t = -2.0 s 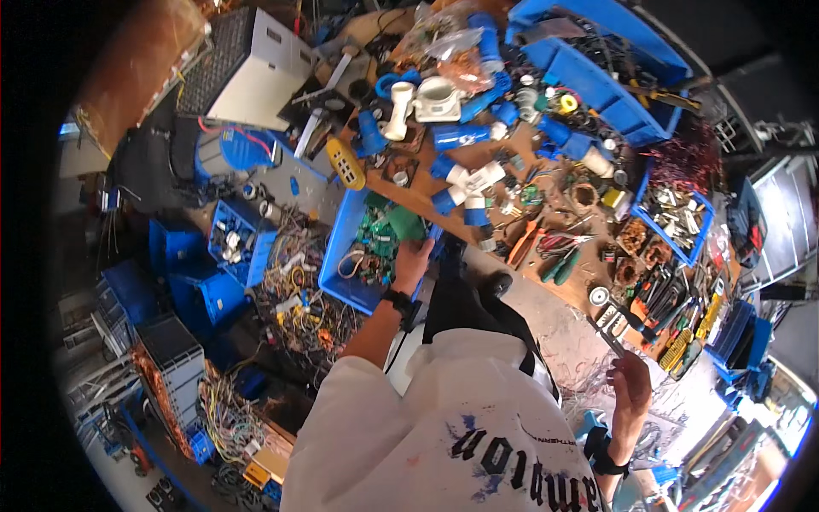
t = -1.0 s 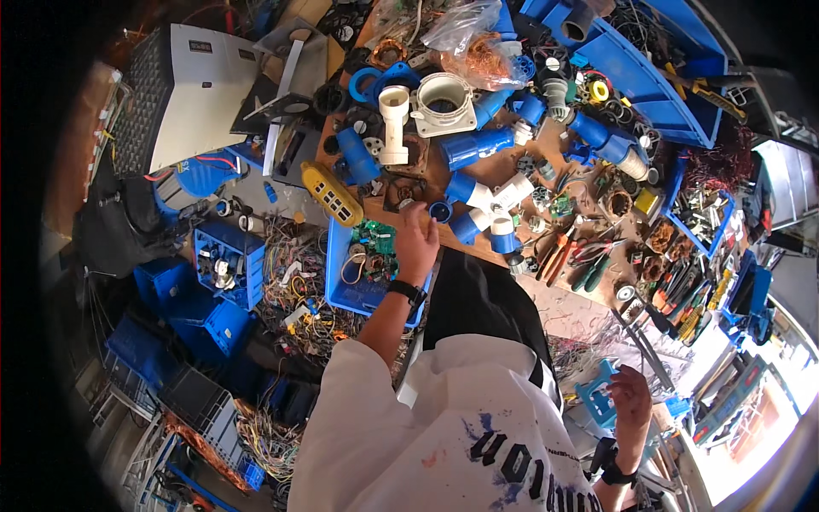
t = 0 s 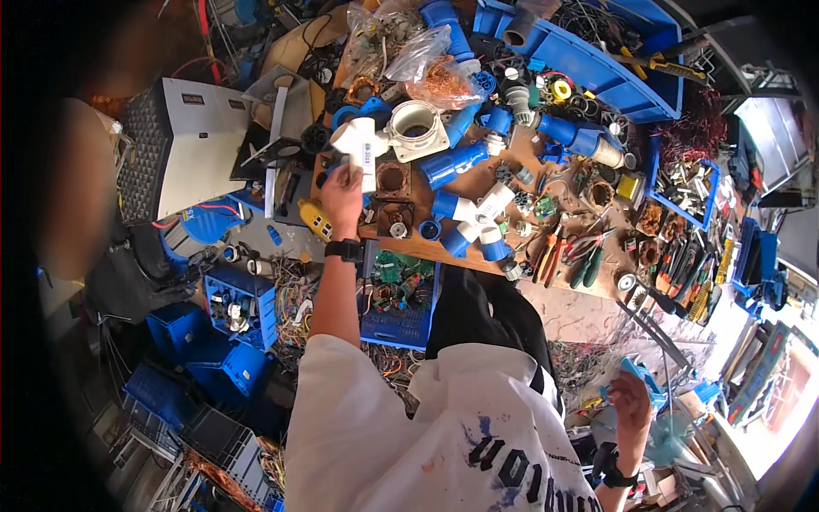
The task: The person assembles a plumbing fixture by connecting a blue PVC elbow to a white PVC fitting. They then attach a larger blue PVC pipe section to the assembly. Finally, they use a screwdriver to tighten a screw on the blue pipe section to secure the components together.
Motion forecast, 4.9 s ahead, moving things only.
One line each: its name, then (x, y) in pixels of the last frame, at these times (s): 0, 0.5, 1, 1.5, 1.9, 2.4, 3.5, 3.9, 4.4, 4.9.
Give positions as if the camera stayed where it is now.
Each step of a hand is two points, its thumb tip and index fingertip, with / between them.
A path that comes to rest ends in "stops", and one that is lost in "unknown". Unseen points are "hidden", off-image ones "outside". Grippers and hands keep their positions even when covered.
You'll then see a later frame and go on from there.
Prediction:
white three-way splitter housing: (361, 148) (346, 162) (341, 198) (343, 167) (357, 165) stops
white flanged socket housing: (417, 129) (417, 129) (417, 129) (417, 129) (417, 129) (417, 126) (374, 136) (394, 113) (396, 123) (396, 123)
blue socket housing with torn label: (453, 165) (453, 165) (453, 165) (453, 165) (453, 165) (453, 165) (453, 165) (453, 165) (453, 165) (467, 156)
left hand: (361, 170)/(353, 165) (340, 189)/(339, 179) (343, 211)/(352, 188) (335, 191)/(335, 181) (357, 178)/(340, 168) (430, 144)/(391, 101) (378, 140)/(356, 119) (407, 134)/(386, 88) (439, 159)/(429, 128) (464, 181)/(452, 142)
right hand: (616, 396)/(623, 375) (614, 393)/(620, 374) (612, 392)/(619, 373) (612, 393)/(619, 375) (610, 397)/(617, 382) (612, 402)/(620, 387) (607, 398)/(614, 383) (609, 402)/(616, 387) (608, 403)/(614, 390) (606, 407)/(612, 394)

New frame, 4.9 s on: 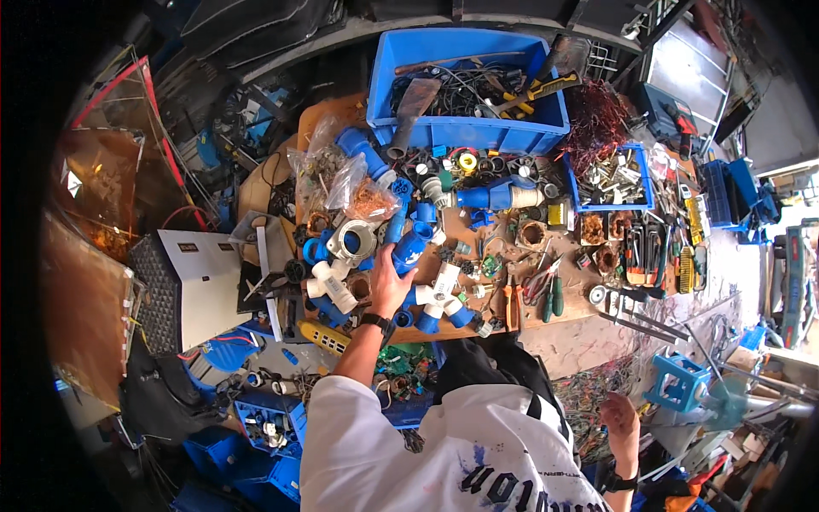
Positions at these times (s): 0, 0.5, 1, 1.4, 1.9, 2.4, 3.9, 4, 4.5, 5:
blue socket housing with torn label: (409, 251) (409, 287) (406, 282) (385, 281) (408, 262) (427, 254) (408, 264) (404, 268) (415, 265) (415, 265)
left hand: (415, 271)/(394, 245) (431, 288)/(382, 263) (371, 275)/(412, 258) (397, 302)/(380, 259) (407, 286)/(392, 253) (424, 264)/(413, 243) (431, 252)/(425, 251) (427, 249)/(419, 249) (384, 178)/(369, 167) (377, 180)/(361, 180)
right hand: (605, 411)/(608, 397) (601, 403)/(604, 389) (597, 402)/(600, 387) (593, 403)/(596, 387) (595, 411)/(598, 397) (605, 420)/(607, 407) (626, 373)/(626, 361) (625, 379)/(626, 368) (624, 392)/(627, 378) (633, 399)/(634, 385)

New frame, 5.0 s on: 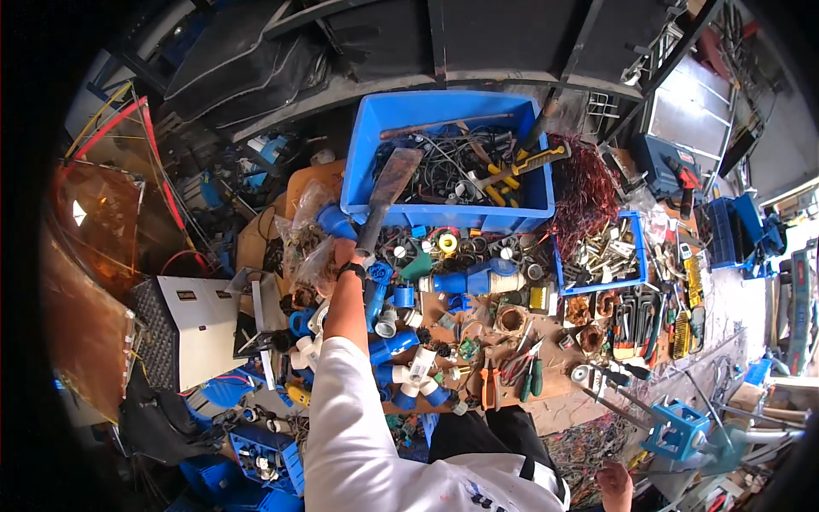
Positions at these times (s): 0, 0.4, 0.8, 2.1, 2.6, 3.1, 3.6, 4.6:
blue lidded connector with grey nut: (338, 225) (342, 226) (305, 220) outside outside (470, 468) (260, 322) (309, 242)
left hand: (362, 249)/(347, 248) (355, 234)/(346, 240) (322, 225)/(322, 224) (436, 464)/(438, 459) (443, 476)/(423, 452) (435, 438)/(431, 420) (286, 326)/(275, 314) (297, 272)/(296, 265)
right hand: (603, 478)/(606, 464) (597, 477)/(600, 463) (589, 468)/(592, 457) outside outside outside/(546, 491) (589, 455)/(613, 424) (596, 470)/(610, 451)

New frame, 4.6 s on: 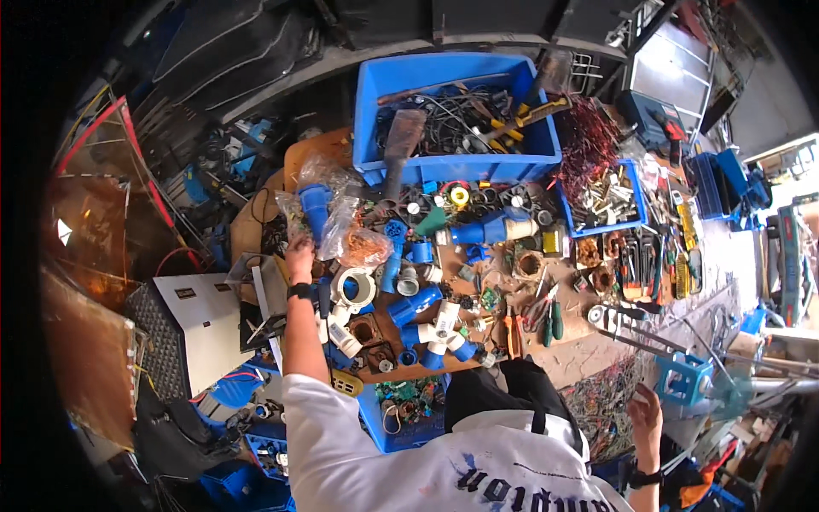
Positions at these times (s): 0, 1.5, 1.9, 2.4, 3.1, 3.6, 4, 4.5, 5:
blue lidded connector with cream ribbed plug: (488, 232) (548, 247) (650, 323) (702, 346) (732, 387) (738, 387) (726, 376) (713, 346) (679, 351)
left hand: (305, 245)/(303, 239) (541, 284)/(524, 249) (640, 353)/(631, 319) (672, 383)/(686, 339) (748, 406)/(758, 357) (748, 421)/(757, 375) (744, 366)/(751, 329) (716, 360)/(716, 314) (673, 430)/(692, 378)
right hand: (631, 403)/(640, 384) (643, 401)/(647, 383) (661, 396)/(682, 343) (687, 382)/(701, 330) (693, 404)/(716, 348) (697, 401)/(714, 351) (703, 392)/(716, 334) (725, 359)/(712, 319) (710, 327)/(679, 321)

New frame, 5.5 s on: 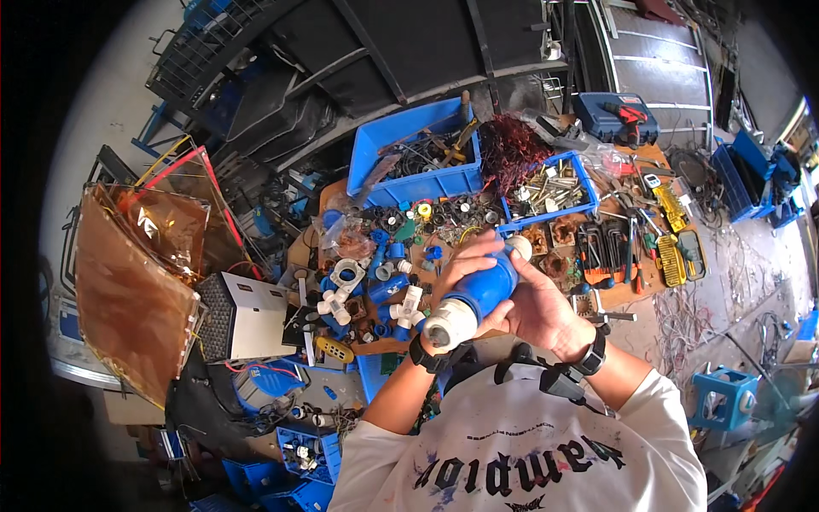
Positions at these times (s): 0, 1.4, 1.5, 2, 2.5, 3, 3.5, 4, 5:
blue lidded connector with cream ribbed plug: (485, 285) (518, 300) (523, 302) (525, 300) (523, 314) (486, 288) (478, 290) stops
left hand: (514, 302)/(495, 259) (532, 317)/(526, 276) (532, 317)/(528, 279) (540, 309)/(527, 273) (535, 327)/(540, 300) (513, 298)/(509, 265) (505, 302)/(511, 270) (500, 297)/(512, 272) (489, 300)/(506, 279)
right hand: (519, 251)/(482, 268) (495, 319)/(511, 294) (505, 322)/(517, 292) (528, 274)/(562, 256) (550, 312)/(580, 284) (539, 302)/(557, 255) (534, 315)/(551, 281) (546, 306)/(553, 288) (529, 324)/(536, 295)

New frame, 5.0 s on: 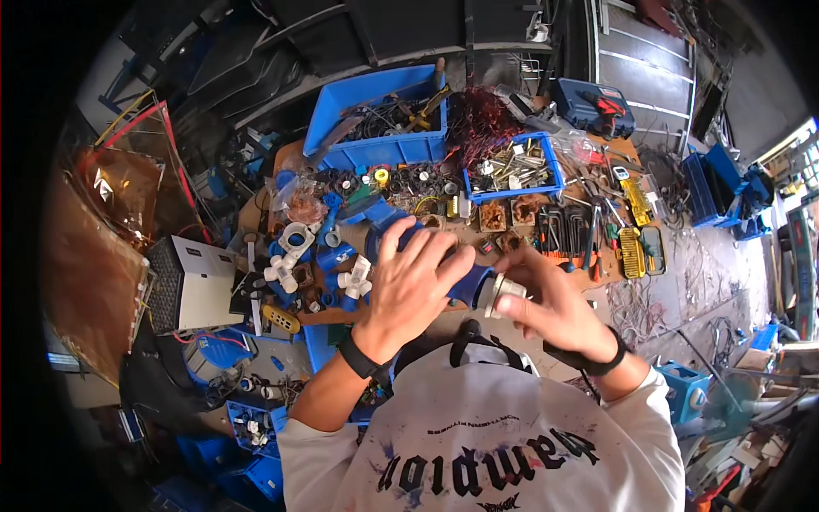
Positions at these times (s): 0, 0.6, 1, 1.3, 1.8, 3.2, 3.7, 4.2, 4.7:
blue lidded connector with cream ribbed plug: (433, 260) (414, 234) (388, 217) (352, 201) (290, 210) (259, 203) (270, 206) (252, 197) (254, 205)
left hand: (446, 273)/(467, 252) (412, 271)/(403, 220) (380, 225)/(412, 219) (381, 217)/(393, 205) (300, 215)/(326, 199) (261, 208)/(293, 189) (268, 206)/(298, 193) (255, 194)/(278, 184) (250, 209)/(287, 187)
right hand: (491, 303)/(499, 272) (457, 303)/(464, 307) (427, 298)/(431, 286) (390, 302)/(404, 299) (345, 305)/(359, 310) (306, 299)/(321, 278) (316, 297)/(327, 277) (314, 277)/(328, 252) (319, 297)/(323, 283)

